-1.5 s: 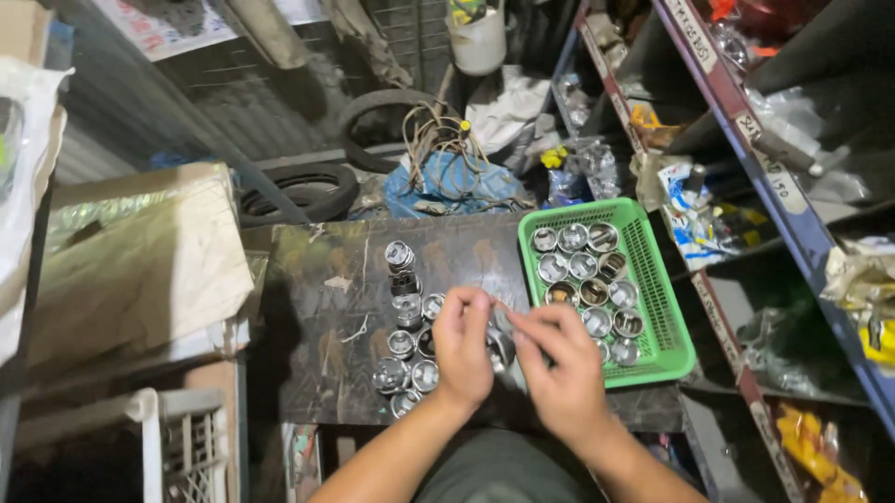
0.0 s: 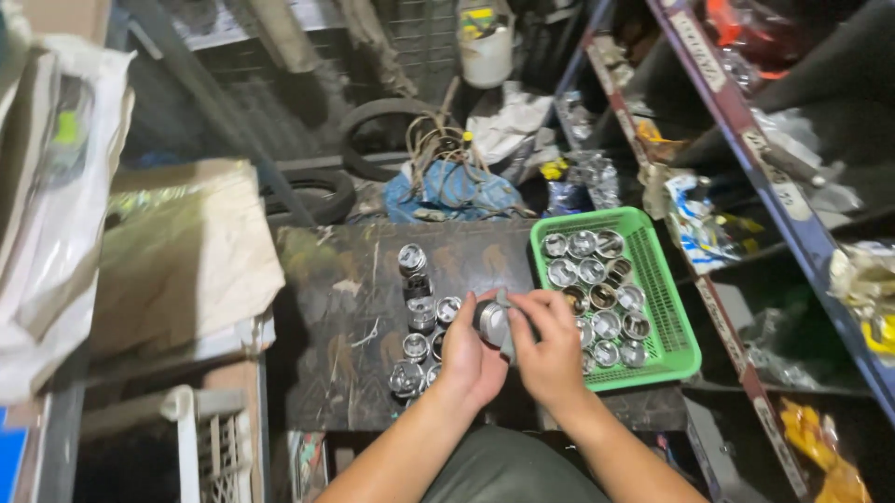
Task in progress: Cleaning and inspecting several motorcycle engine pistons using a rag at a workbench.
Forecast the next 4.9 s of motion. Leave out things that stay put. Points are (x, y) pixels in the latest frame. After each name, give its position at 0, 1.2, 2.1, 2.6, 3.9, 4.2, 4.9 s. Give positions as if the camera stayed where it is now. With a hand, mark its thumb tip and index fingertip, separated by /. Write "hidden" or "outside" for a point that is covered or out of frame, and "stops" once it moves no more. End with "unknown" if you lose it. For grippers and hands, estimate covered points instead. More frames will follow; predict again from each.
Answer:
silver engine piston: (494, 323) (518, 348) (500, 334) (482, 309) (498, 320) (509, 345) (504, 335)
small grey rag: (509, 319) (540, 342) (560, 351) (507, 349) (522, 359) (527, 366) (536, 382)
left hand: (468, 291)/(496, 290) (507, 317)/(531, 324) (482, 317)/(508, 316) (447, 286)/(480, 286) (481, 306)/(500, 305) (506, 336)/(517, 320) (490, 327)/(505, 317)
right hand: (511, 311)/(505, 299) (559, 350)/(537, 337) (567, 349)/(551, 340) (517, 329)/(503, 319) (534, 362)/(515, 334) (558, 379)/(534, 353) (547, 391)/(528, 374)

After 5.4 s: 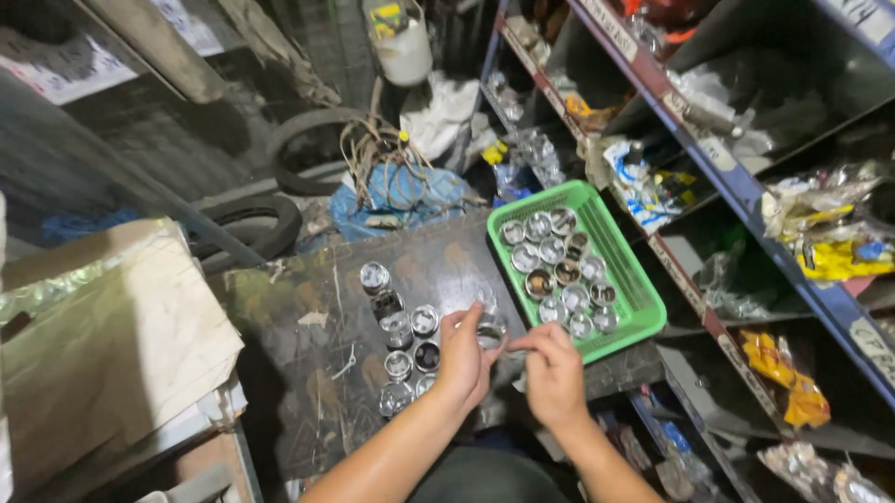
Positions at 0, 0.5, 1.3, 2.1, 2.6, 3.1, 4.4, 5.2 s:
silver engine piston: (489, 334) (586, 272) (561, 205) (565, 191) stops
silver engine piston: (397, 331) (397, 331) (397, 331) (389, 316) (413, 309) (489, 281) (502, 307) (476, 310)
small grey rag: (519, 372) (598, 307) hidden hidden hidden hidden (523, 326) (498, 342)
left hand: (474, 307)/(473, 311) (597, 283)/(572, 274) (558, 226)/(555, 223) (379, 324)/(367, 320) (386, 278)/(409, 294) (478, 255)/(490, 266) (486, 287)/(485, 283) (426, 277)/(461, 290)
right hand: (533, 356)/(511, 351) (597, 282)/(600, 278) (572, 207)/(570, 210) (403, 313)/(399, 303) (422, 304)/(417, 299) (497, 295)/(490, 270) (522, 298)/(505, 282) (502, 312)/(495, 291)

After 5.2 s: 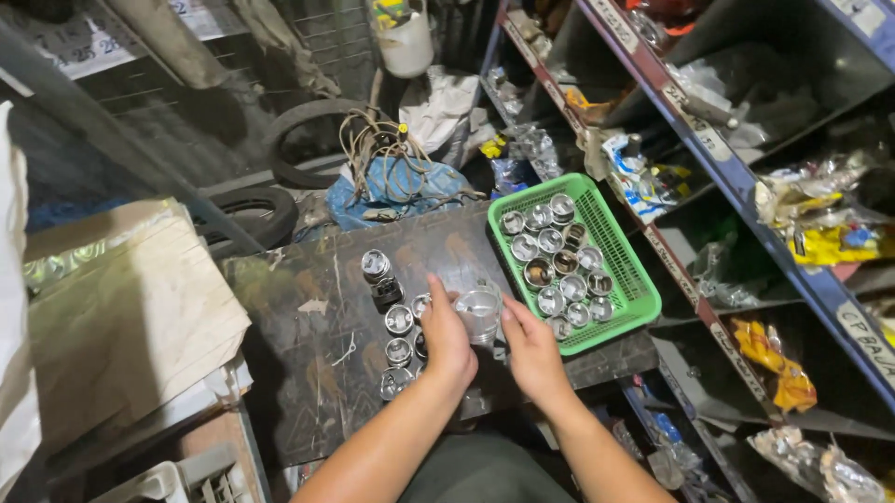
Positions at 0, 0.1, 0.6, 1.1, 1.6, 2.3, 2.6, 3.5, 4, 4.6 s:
silver engine piston: (478, 316) (482, 316) (494, 321) (489, 343) (490, 347) (469, 322) (473, 322) (506, 272) (543, 268) (478, 57)
small grey rag: (501, 348) (504, 345) (517, 335) (515, 339) (528, 363) (494, 345) (495, 354) (541, 281) (578, 295) (537, 38)
left hand: (428, 282)/(463, 295) (440, 282)/(479, 289) (476, 302)/(489, 297) (453, 325)/(479, 321) (475, 326)/(481, 324) (451, 306)/(464, 299) (460, 304)/(477, 292) (514, 261)/(524, 235) (564, 277)/(563, 231) (458, 19)/(493, 1)
right hand: (505, 317)/(497, 296) (510, 317)/(509, 297) (524, 331)/(509, 311) (523, 346)/(508, 338) (518, 357)/(509, 354) (492, 314)/(478, 299) (504, 314)/(497, 299) (544, 288)/(536, 279) (577, 270)/(576, 267) (546, 49)/(538, 34)

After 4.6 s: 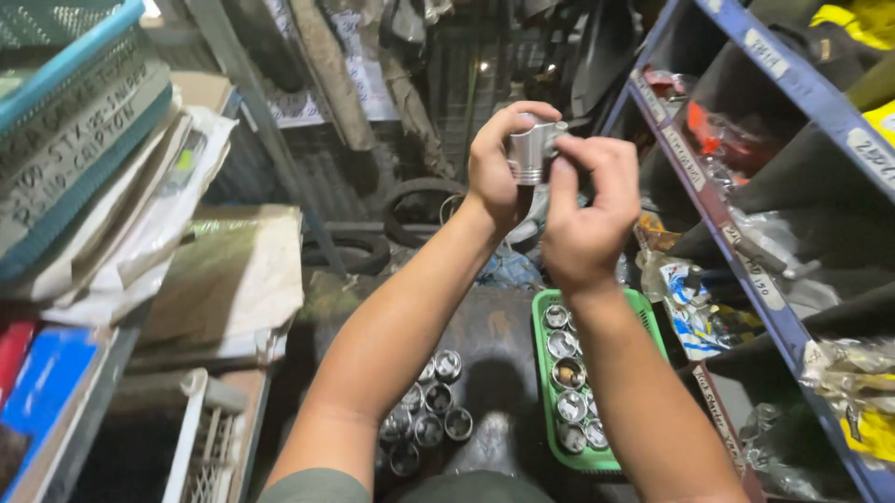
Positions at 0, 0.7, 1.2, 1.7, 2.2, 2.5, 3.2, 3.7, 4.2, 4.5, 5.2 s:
silver engine piston: (533, 152) (537, 110) (547, 124) (540, 134) (537, 121) (529, 210) (524, 366) (520, 370) (500, 344) (481, 326) (482, 335)
small grey rag: (554, 144) (555, 90) (585, 106) (556, 205) (539, 170) (568, 223) (548, 399) (547, 418) (514, 386) (488, 360) (493, 376)
left hand: (520, 123)/(550, 116) (536, 75)/(573, 71) (532, 81)/(565, 78) (520, 100)/(553, 88) (529, 80)/(556, 74) (485, 176)/(524, 183) (500, 345)/(524, 344) (492, 355)/(513, 345) (473, 324)/(497, 319) (451, 302)/(479, 302) (450, 311)/(482, 315)
right hand: (562, 153)/(553, 141) (561, 106)/(553, 87) (589, 133)/(592, 100) (570, 150)/(548, 150) (553, 149)/(543, 127) (560, 216)/(575, 188) (555, 371)/(550, 353) (547, 395)/(537, 378) (520, 368)/(511, 349) (504, 345)/(501, 326) (511, 360)/(504, 340)

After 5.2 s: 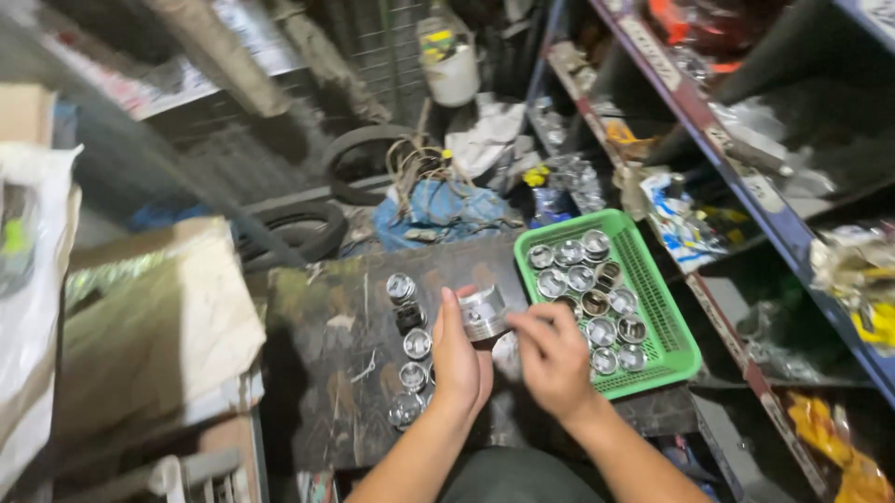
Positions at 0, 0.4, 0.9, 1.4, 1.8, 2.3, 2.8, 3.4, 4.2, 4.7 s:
silver engine piston: (482, 313) (496, 334) (521, 349) (482, 347) (421, 299) (483, 297) (539, 319) (531, 349) (484, 317) (535, 326)
small grey rag: (508, 355) (527, 347) (554, 361) (507, 364) (433, 333) (497, 330) (558, 357) (557, 360) (506, 356) (556, 356)
left hand: (442, 298)/(476, 290) (510, 327)/(487, 305) (530, 340)/(505, 322) (483, 339)/(469, 321) (408, 282)/(411, 272) (472, 277)/(481, 274) (513, 303)/(530, 293) (523, 342)/(512, 323) (495, 312)/(488, 296) (530, 312)/(536, 296)
right hand: (520, 332)/(509, 316) (540, 364)/(528, 351) (571, 379)/(555, 369) (520, 374)/(506, 364) (442, 331)/(429, 317) (506, 313)/(501, 296) (555, 345)/(547, 330) (569, 355)/(559, 342) (508, 351)/(505, 336) (566, 345)/(565, 331)

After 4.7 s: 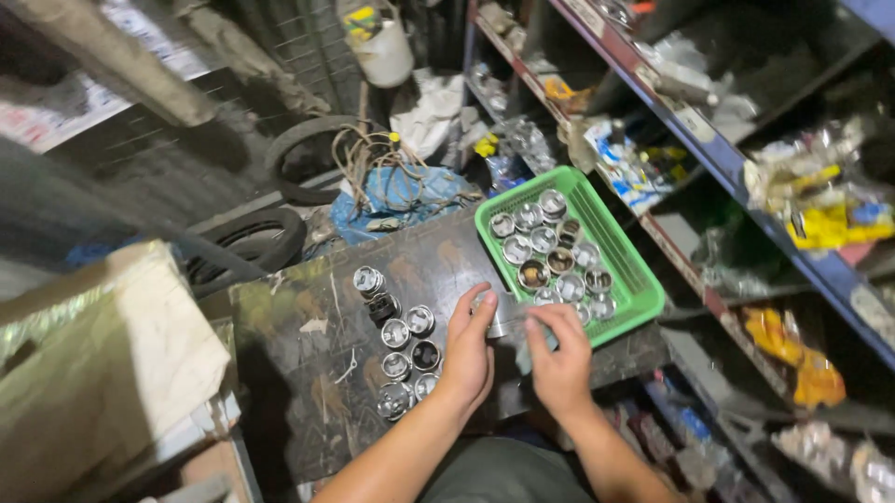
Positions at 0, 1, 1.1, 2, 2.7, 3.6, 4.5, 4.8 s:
silver engine piston: (496, 314) (499, 352) (490, 352) (444, 340) (484, 331) (505, 355) (458, 330) (469, 316)
small grey rag: (520, 341) (536, 361) (541, 347) (490, 378) (506, 364) (529, 352) (462, 341) (515, 345)
left hand: (488, 301)/(494, 283) (477, 354)/(476, 329) (468, 355)/(465, 328) (439, 330)/(444, 309) (456, 330)/(465, 304) (483, 348)/(494, 330) (442, 313)/(459, 302) (441, 307)/(458, 290)
right hand: (528, 328)/(526, 315) (545, 342)/(519, 332) (547, 337)/(522, 324) (499, 378)/(469, 363) (520, 369)/(486, 347) (546, 379)/(511, 367) (467, 355)/(458, 330) (520, 330)/(515, 311)

